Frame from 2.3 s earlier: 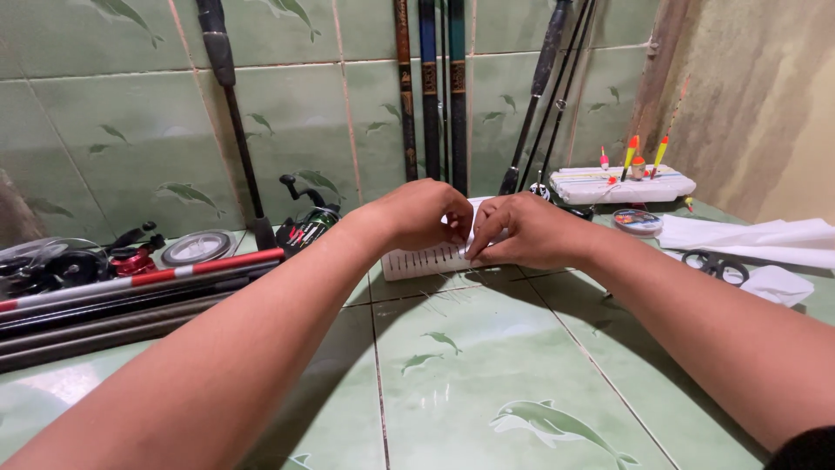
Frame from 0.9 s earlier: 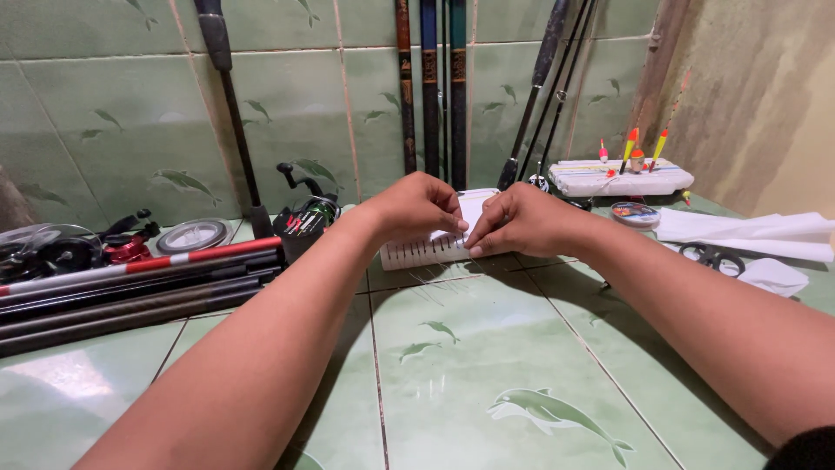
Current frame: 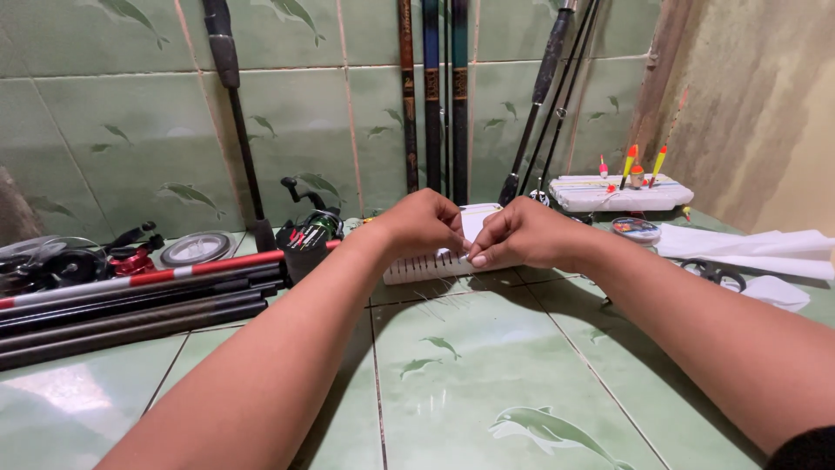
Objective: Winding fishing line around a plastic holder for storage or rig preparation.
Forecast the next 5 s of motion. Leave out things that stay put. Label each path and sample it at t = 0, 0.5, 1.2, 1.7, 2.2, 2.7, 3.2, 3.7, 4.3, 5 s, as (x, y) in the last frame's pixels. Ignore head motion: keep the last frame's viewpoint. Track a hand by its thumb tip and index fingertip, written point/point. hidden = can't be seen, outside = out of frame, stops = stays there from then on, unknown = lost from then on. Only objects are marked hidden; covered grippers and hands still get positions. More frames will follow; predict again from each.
left hand: (463, 248)/(459, 246) (454, 229)/(457, 239) (521, 203)/(521, 208) (578, 221)/(577, 226) (595, 276)/(593, 273) (583, 267)/(583, 269) (577, 231)/(577, 244) (537, 203)/(540, 212) (433, 218)/(438, 218) (424, 227)/(427, 227)
right hand: (476, 271)/(475, 264) (482, 236)/(485, 243) (591, 189)/(593, 193) (627, 222)/(637, 221) (625, 272)/(628, 264) (628, 278)/(616, 265) (614, 274)/(607, 261) (560, 233)/(557, 225) (462, 232)/(453, 229) (448, 258)/(442, 259)

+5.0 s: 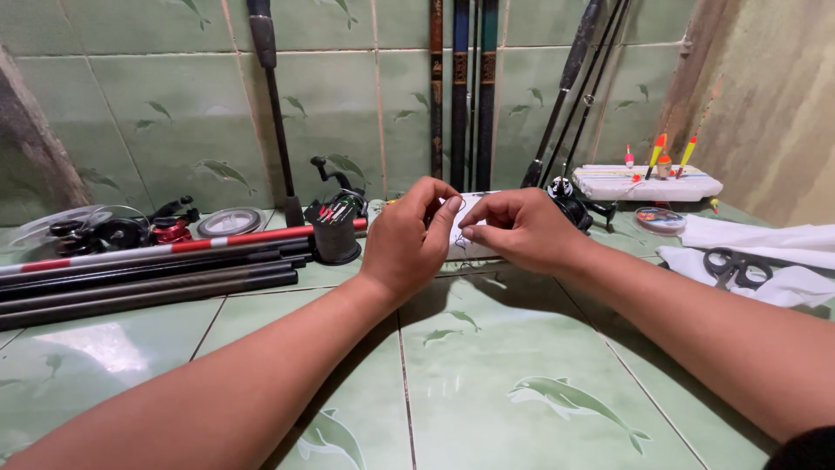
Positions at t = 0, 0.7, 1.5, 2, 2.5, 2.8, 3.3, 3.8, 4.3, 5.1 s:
fishing hook with short line: (462, 243) (484, 222) (477, 234) (483, 226) (548, 183) (540, 211) (500, 205) (490, 217) (485, 224) (486, 235)
fishing hook with short line: hidden (479, 280) (476, 277) (475, 277) (509, 276) (530, 285) (530, 285) hidden hidden hidden
left hand: (453, 201)/(456, 202) (463, 217)/(465, 204) (468, 211)/(466, 208) (459, 205)/(459, 209) (435, 218)/(435, 219) (433, 221)/(423, 225) (417, 221)/(400, 225) (459, 210)/(457, 207) (477, 218)/(472, 214) (471, 221)/(475, 212)
right hand: (474, 235)/(467, 235) (493, 204)/(495, 211) (493, 201)/(490, 207) (494, 209)/(494, 207) (557, 175)/(559, 188) (543, 209)/(551, 212) (505, 214)/(503, 213) (500, 224)/(501, 228) (493, 227)/(498, 232) (499, 237)/(499, 236)

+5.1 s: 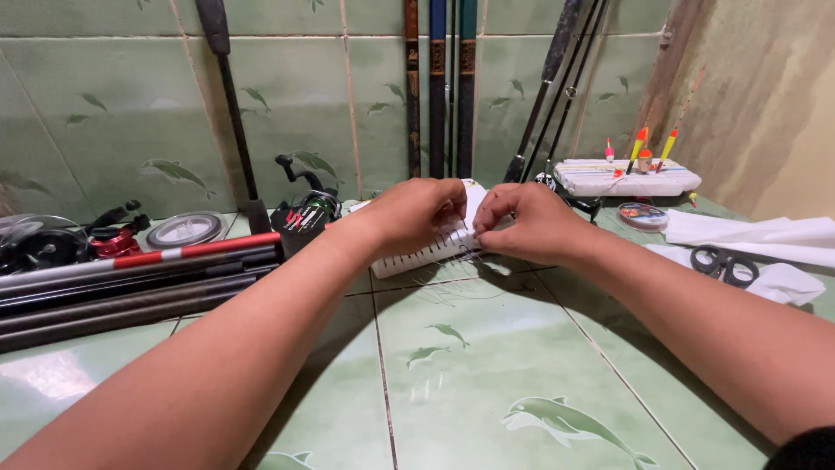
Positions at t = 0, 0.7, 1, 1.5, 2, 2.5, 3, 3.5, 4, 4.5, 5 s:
right hand: (483, 242)/(483, 241) (475, 257)/(478, 256) (476, 258)/(476, 256) (477, 259)/(476, 258) (475, 259)/(476, 259) (473, 261)/(479, 261) (472, 260)/(479, 261) (475, 263)/(483, 263) (475, 263)/(486, 261) (480, 257)/(485, 260) (486, 252)/(486, 253)

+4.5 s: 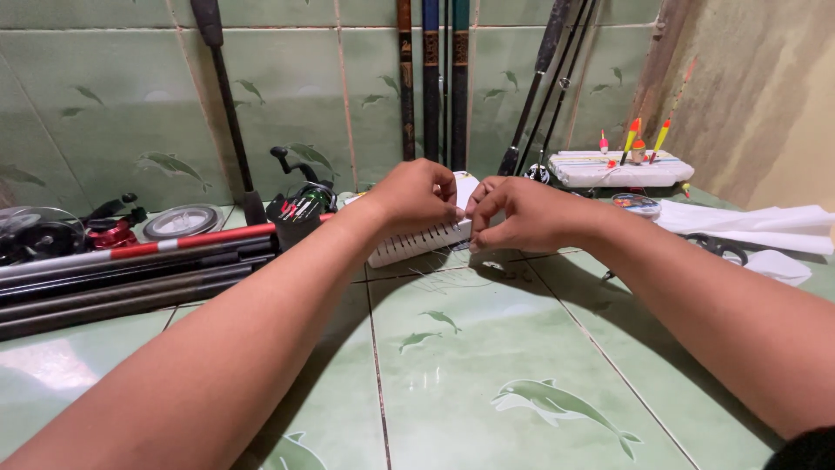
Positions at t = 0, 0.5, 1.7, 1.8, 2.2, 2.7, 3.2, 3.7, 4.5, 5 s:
right hand: (476, 246)/(481, 248) (482, 240)/(482, 242) (486, 219)/(491, 220) (487, 216)/(492, 218) (488, 214)/(488, 218) (494, 220)/(493, 220) (492, 217)/(484, 219) (486, 221)/(483, 220) stops

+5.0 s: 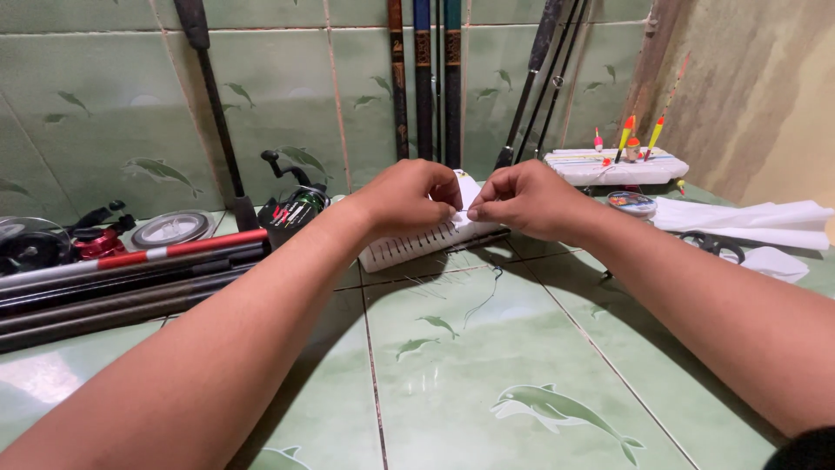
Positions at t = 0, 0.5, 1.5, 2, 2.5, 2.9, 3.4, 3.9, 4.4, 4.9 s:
right hand: (478, 221)/(481, 221) (485, 221)/(488, 221) (475, 228)/(474, 232) (472, 231)/(471, 229) (469, 230)/(471, 229) (470, 230)/(469, 229) (476, 235)/(475, 233) (471, 257)/(479, 259) (472, 257)/(492, 262) (478, 258)/(500, 261)

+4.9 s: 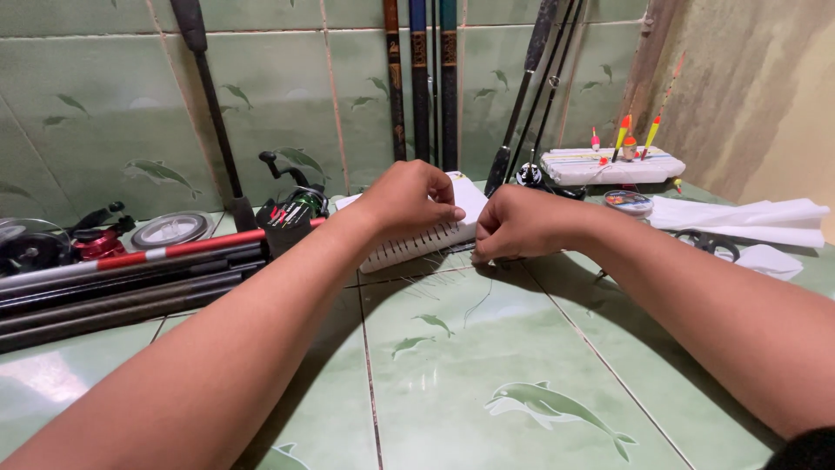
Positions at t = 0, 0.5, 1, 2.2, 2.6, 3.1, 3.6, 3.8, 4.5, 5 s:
fishing hook with short line: (492, 273) (492, 273) (492, 273) (489, 269) (490, 268) (490, 267) (492, 272) (491, 268) (486, 249) (485, 247)
right hand: (479, 258)/(501, 261) (482, 259)/(508, 258) (481, 261)/(499, 256) (478, 254)/(495, 258) (477, 252)/(498, 255) (487, 248)/(497, 254) (490, 230)/(487, 232) (488, 224)/(484, 225) (488, 215)/(486, 212) (489, 210)/(492, 218)

